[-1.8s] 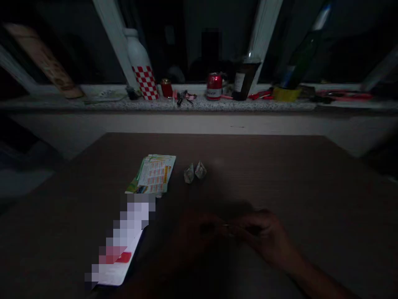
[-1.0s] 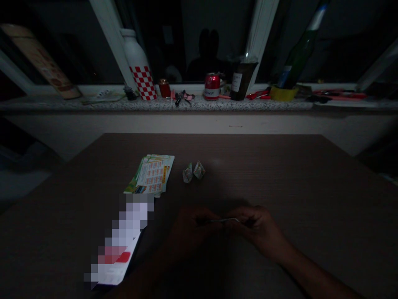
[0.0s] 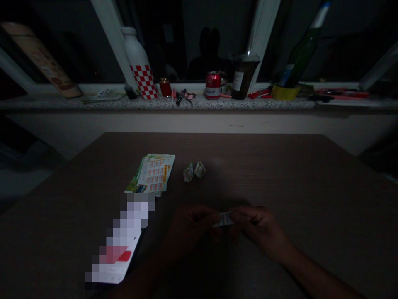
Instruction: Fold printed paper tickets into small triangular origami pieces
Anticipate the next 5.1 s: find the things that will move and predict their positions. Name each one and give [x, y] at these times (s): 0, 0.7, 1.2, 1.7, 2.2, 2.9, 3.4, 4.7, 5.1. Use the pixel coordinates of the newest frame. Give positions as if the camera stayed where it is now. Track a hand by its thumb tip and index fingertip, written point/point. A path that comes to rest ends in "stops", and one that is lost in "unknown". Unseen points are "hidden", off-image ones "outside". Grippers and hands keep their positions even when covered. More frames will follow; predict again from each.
folded triangular paper origami piece: [224, 219] [227, 212] [229, 214] [222, 217] [220, 218] [219, 214] [218, 217] [202, 165] [201, 166]
left hand: [221, 216]/[220, 223] [224, 220]/[224, 211] [223, 221]/[223, 226] [221, 219]/[221, 225] [218, 217]/[217, 222] [217, 216]/[215, 221] [221, 216]/[220, 221] [204, 203]/[198, 191] [205, 209]/[202, 195]
right hand: [231, 215]/[225, 226] [232, 219]/[224, 210] [228, 221]/[221, 204] [228, 222]/[228, 209] [229, 227]/[223, 221] [224, 229]/[214, 219] [222, 228]/[214, 224] [205, 171]/[209, 174] [201, 175]/[200, 170]

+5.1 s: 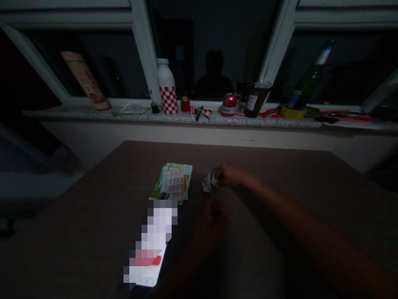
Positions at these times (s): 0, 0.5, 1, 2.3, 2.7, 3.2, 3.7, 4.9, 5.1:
green printed paper ticket: [173, 182] [173, 182] [174, 181] [221, 184] [246, 219] [253, 237] [254, 240] [250, 242] [250, 242]
left hand: [226, 218]/[221, 204] [224, 217]/[224, 215] [183, 204]/[182, 208] [213, 209]/[215, 202] [232, 235]/[240, 226] [244, 249]/[256, 237] [238, 240]/[253, 230] [234, 236]/[238, 218] [231, 231]/[233, 214]
right hand: [217, 184]/[216, 180] [218, 182]/[216, 176] [185, 202]/[186, 202] [240, 188]/[238, 191] [268, 211]/[265, 223] [263, 231]/[259, 226] [257, 235]/[254, 231] [249, 238]/[248, 234] [249, 238]/[247, 233]

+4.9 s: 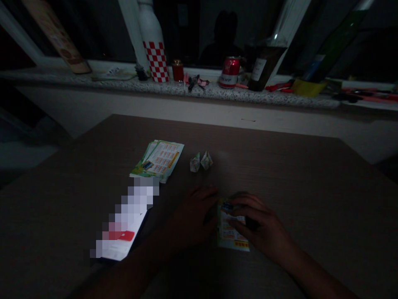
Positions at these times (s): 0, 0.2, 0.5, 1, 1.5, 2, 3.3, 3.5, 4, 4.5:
left hand: [216, 219]/[223, 201] [214, 214]/[218, 197] [215, 212]/[216, 193] [215, 211]/[217, 194] [216, 210]/[217, 193] [215, 211]/[216, 193] [216, 212]/[217, 193] [216, 211]/[217, 192] [226, 228]/[230, 225] [224, 230]/[233, 224]
right hand: [231, 222]/[231, 218] [232, 222]/[230, 217] [232, 222]/[229, 218] [231, 222]/[228, 217] [231, 222]/[229, 219] [230, 222]/[228, 218] [229, 222]/[226, 218] [230, 222]/[226, 217] [230, 222]/[228, 221] [239, 220]/[238, 225]

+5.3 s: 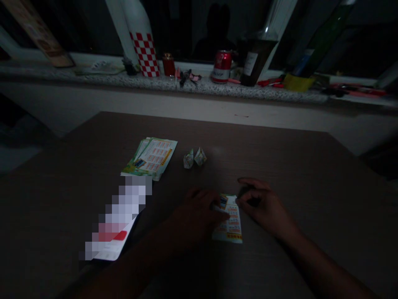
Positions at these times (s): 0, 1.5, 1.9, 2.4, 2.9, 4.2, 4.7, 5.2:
green printed paper ticket: [228, 218] [228, 218] [228, 219] [229, 218] [229, 219] [228, 208] [230, 204] [231, 210]
left hand: [222, 221]/[228, 222] [222, 221]/[230, 218] [222, 221]/[230, 218] [223, 220]/[230, 220] [222, 220]/[230, 219] [222, 230]/[228, 211] [216, 211]/[218, 202] [222, 214]/[225, 216]
right hand: [240, 199]/[239, 204] [244, 232]/[241, 204] [245, 239]/[241, 204] [240, 211]/[242, 201] [237, 189]/[242, 191] [242, 206]/[240, 204] [249, 213]/[247, 212] [245, 221]/[241, 220]

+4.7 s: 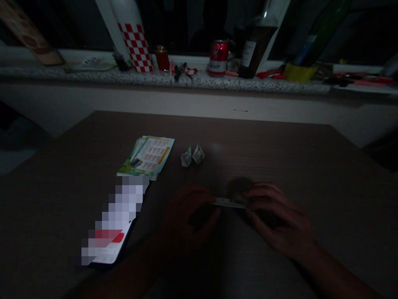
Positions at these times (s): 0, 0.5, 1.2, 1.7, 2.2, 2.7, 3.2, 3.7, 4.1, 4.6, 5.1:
green printed paper ticket: [229, 203] [230, 209] [230, 211] [228, 204] [229, 207] [229, 206] [231, 201] [232, 210] [234, 212] [235, 210] [225, 220]
left hand: [215, 210]/[217, 201] [221, 214]/[224, 216] [227, 224]/[231, 228] [224, 219]/[227, 221] [226, 219]/[226, 222] [208, 200]/[210, 201] [205, 197]/[207, 188] [226, 220]/[228, 221] [222, 220]/[224, 221] [207, 211]/[212, 212] [213, 198]/[213, 201]
right hand: [249, 212]/[247, 210] [245, 220]/[240, 219] [238, 227]/[232, 227] [236, 222]/[232, 221] [237, 224]/[234, 226] [249, 224]/[245, 224] [257, 215]/[254, 215] [244, 219]/[241, 220] [247, 216]/[248, 219] [262, 208]/[264, 212] [249, 211]/[244, 204]

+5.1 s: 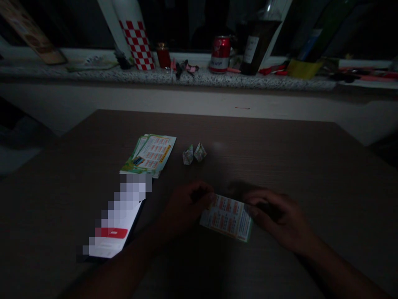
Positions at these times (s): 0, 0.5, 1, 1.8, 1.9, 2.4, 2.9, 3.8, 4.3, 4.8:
green printed paper ticket: [226, 217] [226, 256] [236, 251] [238, 228] [238, 228] [240, 229] [239, 215] [240, 217] [240, 217] [233, 209]
left hand: [215, 196]/[214, 198] [230, 209]/[232, 215] [231, 214]/[234, 219] [236, 226]/[235, 222] [236, 226]/[236, 223] [236, 226]/[237, 226] [230, 218]/[233, 218] [232, 222]/[234, 220] [230, 219]/[233, 219] [226, 219]/[236, 217]
right hand: [251, 208]/[245, 202] [238, 269]/[224, 253] [247, 259]/[234, 248] [236, 237]/[244, 240] [236, 237]/[243, 238] [237, 239]/[240, 240] [241, 219]/[236, 211] [243, 219]/[239, 214] [242, 220]/[238, 214] [246, 223]/[241, 227]

